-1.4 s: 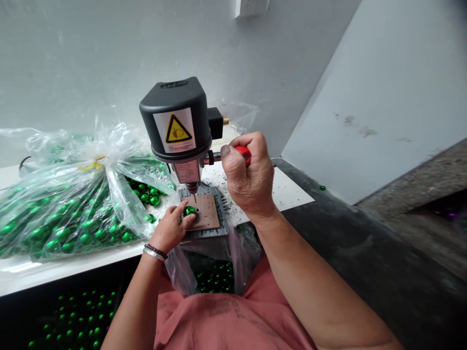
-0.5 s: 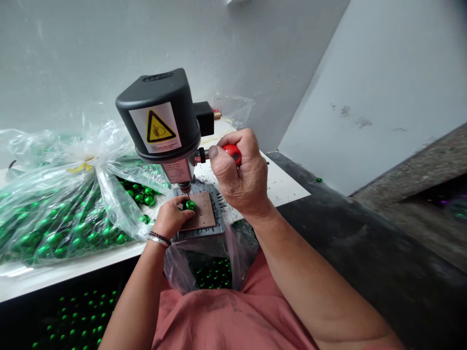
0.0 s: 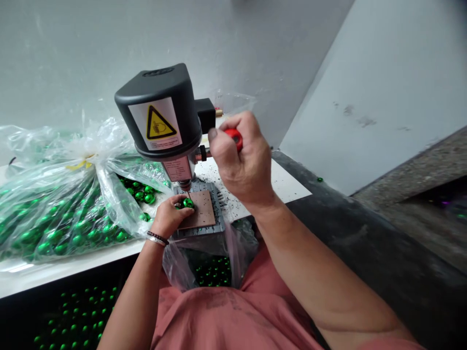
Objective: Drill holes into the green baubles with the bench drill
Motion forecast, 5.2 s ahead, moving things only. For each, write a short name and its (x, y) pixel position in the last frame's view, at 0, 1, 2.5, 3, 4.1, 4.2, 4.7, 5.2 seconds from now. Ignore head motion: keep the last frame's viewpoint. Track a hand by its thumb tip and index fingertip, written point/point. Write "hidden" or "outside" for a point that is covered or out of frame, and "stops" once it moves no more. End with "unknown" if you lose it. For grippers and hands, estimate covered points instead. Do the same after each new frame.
drill feed lever with red knob: (232, 140) (222, 94) (228, 195) (231, 127) (230, 133) (231, 132) (222, 94) (225, 95)
shiny green bauble: (188, 203) (194, 203) (192, 205) (194, 221) hidden hidden hidden hidden
shiny green bauble: hidden hidden hidden (182, 227) (185, 207) (187, 206) (190, 204) (193, 204)
left hand: (193, 209)/(189, 199) (196, 209)/(193, 196) (196, 209)/(194, 207) (194, 230)/(194, 213) (190, 211)/(185, 202) (191, 211)/(186, 202) (193, 209)/(189, 197) (195, 210)/(195, 197)
right hand: (213, 129)/(219, 138) (200, 83)/(219, 102) (217, 189)/(214, 186) (211, 118)/(217, 133) (210, 125)/(218, 139) (210, 122)/(218, 138) (204, 85)/(222, 103) (204, 87)/(220, 103)

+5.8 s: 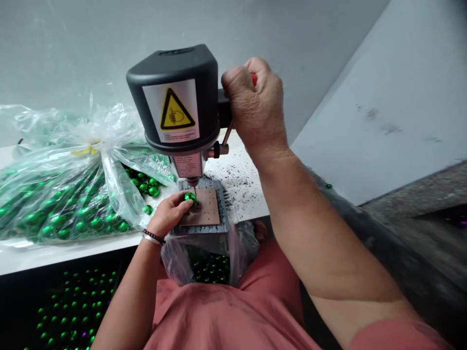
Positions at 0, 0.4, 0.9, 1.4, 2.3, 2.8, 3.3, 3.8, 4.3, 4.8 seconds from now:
drill feed lever with red knob: (252, 81) (253, 81) (252, 82) (252, 181) (250, 187) (257, 116) (257, 118) (258, 123) (259, 129) (260, 130)
shiny green bauble: hidden hidden hidden hidden hidden hidden hidden (157, 198) (182, 214) (185, 204)
shiny green bauble: hidden hidden hidden hidden hidden hidden hidden (150, 223) (173, 232) hidden
left hand: (192, 201)/(193, 194) (195, 204)/(195, 195) (202, 206)/(201, 200) (201, 207)/(201, 198) (202, 207)/(201, 200) (170, 203)/(173, 195) (159, 186)/(157, 181) (152, 196)/(161, 199) (183, 214)/(182, 210) (195, 208)/(186, 202)
right hand: (228, 69)/(246, 92) (228, 68)/(249, 91) (230, 72)/(248, 94) (233, 173)/(237, 176) (233, 177)/(235, 175) (232, 105)/(239, 121) (234, 107)/(241, 122) (234, 110)/(240, 123) (234, 115)/(241, 129) (234, 119)/(244, 131)

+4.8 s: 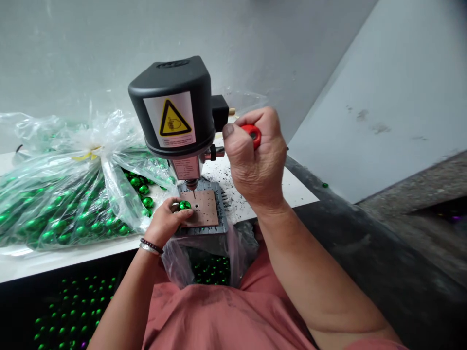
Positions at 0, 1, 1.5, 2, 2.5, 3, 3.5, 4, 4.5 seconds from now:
drill feed lever with red knob: (251, 135) (251, 123) (241, 89) (242, 91) (250, 123) (245, 186) (243, 192) (250, 125) (250, 130)
shiny green bauble: (185, 206) (195, 204) (196, 203) (197, 202) (196, 202) (196, 203) (196, 202) (195, 224) hidden
left hand: (194, 210)/(186, 204) (200, 210)/(192, 200) (198, 208)/(193, 197) (200, 206)/(197, 204) (200, 207)/(197, 203) (200, 207)/(198, 202) (199, 209)/(197, 202) (197, 232)/(197, 216) (167, 212)/(181, 217)
right hand: (227, 126)/(236, 136) (230, 108)/(236, 126) (220, 77)/(238, 100) (218, 78)/(237, 100) (228, 116)/(241, 130) (229, 180)/(232, 180) (229, 187)/(230, 184) (230, 118)/(238, 131) (230, 119)/(237, 133)

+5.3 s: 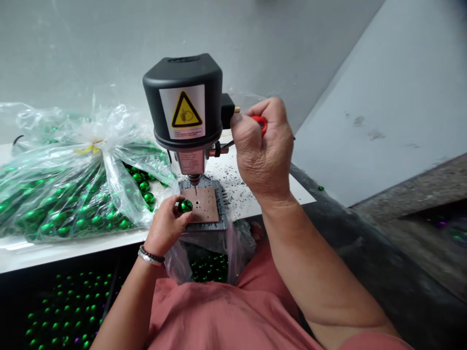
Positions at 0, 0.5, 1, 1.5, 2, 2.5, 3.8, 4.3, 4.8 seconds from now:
drill feed lever with red knob: (258, 124) (255, 90) (254, 89) (253, 173) (249, 184) (255, 157) (257, 130) (258, 131) (258, 137)
shiny green bauble: (186, 206) (192, 197) (198, 198) (197, 199) (197, 200) (196, 199) hidden hidden hidden
shiny green bauble: hidden hidden hidden hidden hidden hidden hidden (156, 190) (186, 204)
shiny green bauble: hidden hidden hidden hidden hidden hidden hidden (148, 209) (179, 223)
left hand: (194, 211)/(188, 201) (197, 201)/(194, 194) (202, 203)/(197, 192) (202, 204)/(200, 191) (201, 205)/(199, 192) (201, 205)/(197, 193) (163, 186)/(158, 182) (151, 189)/(157, 182) (189, 207)/(186, 194)
right hand: (238, 111)/(247, 130) (232, 79)/(252, 101) (229, 77)/(249, 97) (236, 163)/(240, 168) (233, 179)/(235, 176) (237, 153)/(239, 155) (238, 116)/(241, 127) (237, 120)/(241, 129) (238, 125)/(243, 134)

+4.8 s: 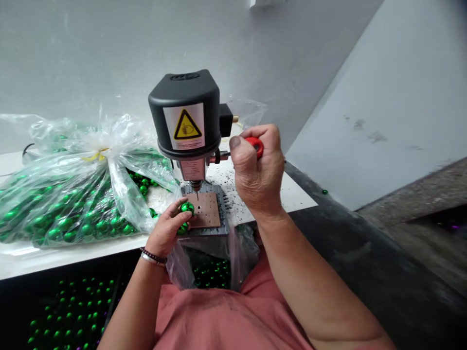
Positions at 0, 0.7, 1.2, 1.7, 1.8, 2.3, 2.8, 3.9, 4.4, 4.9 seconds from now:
drill feed lever with red knob: (254, 147) (248, 101) (249, 101) (249, 101) (249, 101) (254, 150) (247, 187) (254, 135) (255, 137) (248, 100)
shiny green bauble: (188, 209) (190, 202) (198, 203) (198, 204) (199, 204) (199, 203) (199, 204) (204, 253) hidden hidden
shiny green bauble: (182, 227) hidden hidden hidden hidden hidden hidden hidden (181, 209) (191, 204)
left hand: (191, 212)/(187, 199) (196, 205)/(194, 200) (200, 208)/(197, 198) (200, 208)/(197, 198) (201, 208)/(198, 198) (202, 209)/(199, 199) (202, 210)/(200, 201) (203, 233)/(203, 224) (186, 210)/(184, 202) (195, 207)/(194, 202)
right hand: (235, 137)/(241, 144) (227, 89)/(243, 112) (230, 85)/(244, 110) (227, 87)/(244, 112) (227, 88)/(244, 111) (235, 145)/(247, 154) (233, 182)/(236, 181) (236, 127)/(240, 140) (236, 126)/(241, 140) (230, 90)/(244, 112)

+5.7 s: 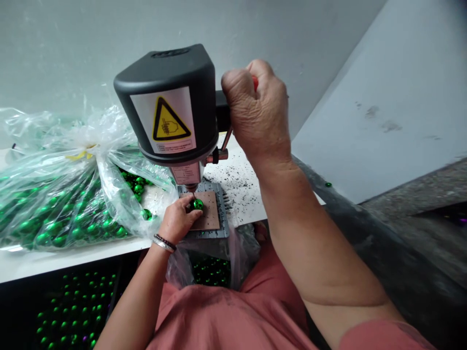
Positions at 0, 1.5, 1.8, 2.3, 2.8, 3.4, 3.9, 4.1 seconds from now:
drill feed lever with red knob: (254, 84) (247, 205) (247, 111) (258, 113) (259, 121) (261, 133) (264, 138) (262, 144)
left hand: (200, 210)/(196, 198) (199, 212)/(197, 199) (196, 223)/(197, 212) (141, 188)/(135, 181) (145, 198)/(146, 190) (84, 200)/(68, 199) (130, 199)/(103, 191) (109, 217)/(97, 205)
right hand: (230, 66)/(247, 95) (231, 196)/(233, 193) (235, 97)/(238, 123) (232, 101)/(237, 119) (234, 109)/(238, 125) (235, 123)/(239, 131) (234, 135)/(240, 138) (237, 138)/(241, 140)

